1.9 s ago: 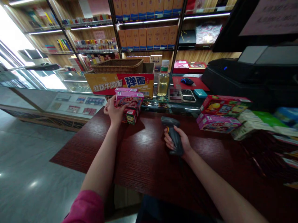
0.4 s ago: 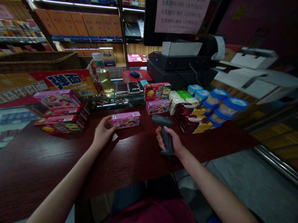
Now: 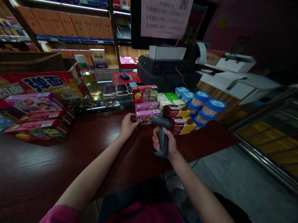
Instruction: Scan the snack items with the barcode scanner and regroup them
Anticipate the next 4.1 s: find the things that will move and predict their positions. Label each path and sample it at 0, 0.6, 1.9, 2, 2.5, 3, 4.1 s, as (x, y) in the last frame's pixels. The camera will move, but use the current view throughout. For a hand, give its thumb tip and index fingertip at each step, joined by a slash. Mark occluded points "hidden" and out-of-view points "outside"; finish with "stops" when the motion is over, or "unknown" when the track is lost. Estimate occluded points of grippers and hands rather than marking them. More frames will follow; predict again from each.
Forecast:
dark gray barcode scanner: (162, 134) (156, 136) (113, 127) (117, 128) (126, 133) (127, 133) (166, 143)
pink snack box: (35, 103) (35, 103) (37, 96) (61, 107) (96, 125) (95, 125) (151, 117)
left hand: (140, 121)/(136, 117) (128, 121)/(122, 113) (25, 105)/(12, 99) (50, 114)/(40, 108) (87, 131)/(84, 127) (86, 133)/(83, 127) (144, 121)/(137, 116)
right hand: (162, 128)/(156, 132) (153, 130)/(148, 135) (112, 121)/(107, 128) (115, 122)/(111, 128) (123, 126)/(120, 133) (123, 126)/(120, 133) (165, 138)/(158, 141)

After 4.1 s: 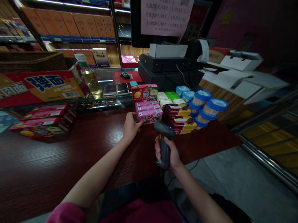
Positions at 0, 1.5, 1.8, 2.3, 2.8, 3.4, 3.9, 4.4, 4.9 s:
dark gray barcode scanner: (164, 142) (95, 138) (99, 136) (102, 136) (135, 132) (163, 128) (162, 128) (160, 128) (120, 133)
red snack box: (40, 129) (56, 129) (69, 131) (69, 131) (101, 113) (148, 97) stops
left hand: (143, 120)/(137, 115) (46, 142)/(36, 135) (54, 142)/(50, 135) (54, 142)/(49, 135) (92, 124)/(86, 117) (138, 101)/(135, 94) (139, 101)/(132, 94) (138, 102)/(129, 94) (70, 129)/(56, 121)
right hand: (163, 137)/(157, 140) (90, 131)/(89, 137) (95, 129)/(93, 136) (97, 129)/(94, 136) (133, 127)/(128, 130) (165, 122)/(158, 124) (165, 122)/(157, 124) (163, 122)/(155, 125) (119, 126)/(115, 133)

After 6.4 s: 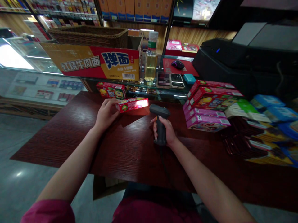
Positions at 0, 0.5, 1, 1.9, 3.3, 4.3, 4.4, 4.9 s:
dark gray barcode scanner: (161, 123) (196, 142) (242, 157) (243, 153) (168, 125) (177, 125) (178, 126) (235, 160)
red snack box: (133, 104) (156, 104) (228, 106) (225, 105) (226, 102) stops
red snack box: (111, 90) (111, 90) (111, 90) (111, 90) (137, 97) (148, 106) (147, 105) (174, 106)
left hand: (119, 110)/(120, 103) (146, 113)/(140, 100) (210, 111)/(205, 99) (202, 111)/(198, 95) (131, 106)/(127, 97) (135, 111)/(137, 102) (135, 111)/(137, 102) (162, 117)/(153, 107)
right hand: (159, 116)/(153, 121) (197, 136)/(184, 137) (252, 154)/(230, 147) (252, 149)/(232, 144) (167, 118)/(160, 123) (177, 118)/(169, 123) (178, 118)/(170, 123) (238, 157)/(221, 152)

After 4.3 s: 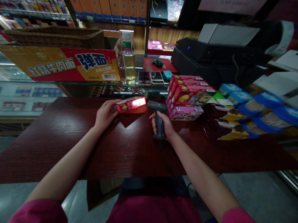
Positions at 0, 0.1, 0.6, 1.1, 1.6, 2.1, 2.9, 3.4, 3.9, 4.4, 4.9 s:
dark gray barcode scanner: (159, 118) (159, 118) (206, 140) (228, 147) (227, 144) (222, 139) (216, 143) (223, 144) (229, 147) (190, 137) (171, 131)
red snack box: (131, 104) (130, 103) (152, 101) (202, 102) (200, 101) (203, 103) (202, 103) (202, 103) (199, 104) (146, 109) (138, 110)
left hand: (119, 111)/(120, 102) (119, 110)/(119, 102) (143, 112)/(134, 104) (183, 108)/(178, 100) (182, 106)/(171, 96) (186, 109)/(176, 96) (167, 123)/(163, 114) (180, 114)/(172, 101) (187, 108)/(178, 98) (132, 114)/(129, 104) (128, 114)/(124, 104)
right hand: (157, 111)/(152, 117) (158, 111)/(152, 117) (207, 136)/(195, 135) (233, 143)/(218, 140) (230, 140)/(216, 137) (228, 135)/(213, 133) (220, 138)/(206, 137) (227, 139)/(214, 137) (236, 142)/(221, 139) (192, 131)/(181, 133) (170, 124)/(163, 129)

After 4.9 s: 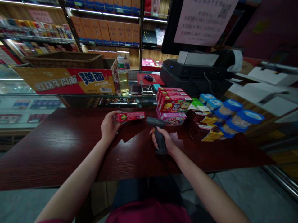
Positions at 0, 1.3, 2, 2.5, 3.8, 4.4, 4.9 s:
dark gray barcode scanner: (158, 133) hidden (189, 128) (196, 128) (152, 124) stops
red snack box: (176, 104) (176, 104) (176, 104) (176, 103) (127, 111) (83, 114) (80, 109)
red snack box: (130, 116) (84, 104) (83, 101) stops
left hand: (121, 121)/(118, 112) (73, 107)/(65, 103) (164, 108)/(156, 100) (170, 108)/(160, 100) (115, 114)/(116, 107) (77, 117)/(70, 113) (70, 112)/(65, 108)

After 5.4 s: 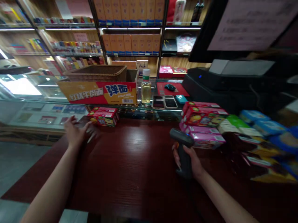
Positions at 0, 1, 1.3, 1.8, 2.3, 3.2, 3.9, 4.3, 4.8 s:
dark gray barcode scanner: (183, 151) (249, 154) (248, 154) (199, 160) (199, 161) (153, 150) (169, 150) (230, 144) (234, 142)
red snack box: (206, 116) (204, 117) (205, 116) (160, 131) (155, 129) (97, 124) stops
left hand: (93, 122)/(78, 116) (193, 120)/(185, 110) (192, 122)/(186, 112) (148, 135)/(148, 129) (144, 136)/(140, 126) (86, 128)/(87, 121) unknown
right hand: (182, 145)/(174, 148) (255, 147)/(238, 146) (254, 148)/(236, 147) (197, 152)/(189, 156) (196, 152)/(188, 156) (149, 142)/(146, 147) (168, 143)/(161, 146) (232, 137)/(218, 138) (242, 134)/(227, 136)

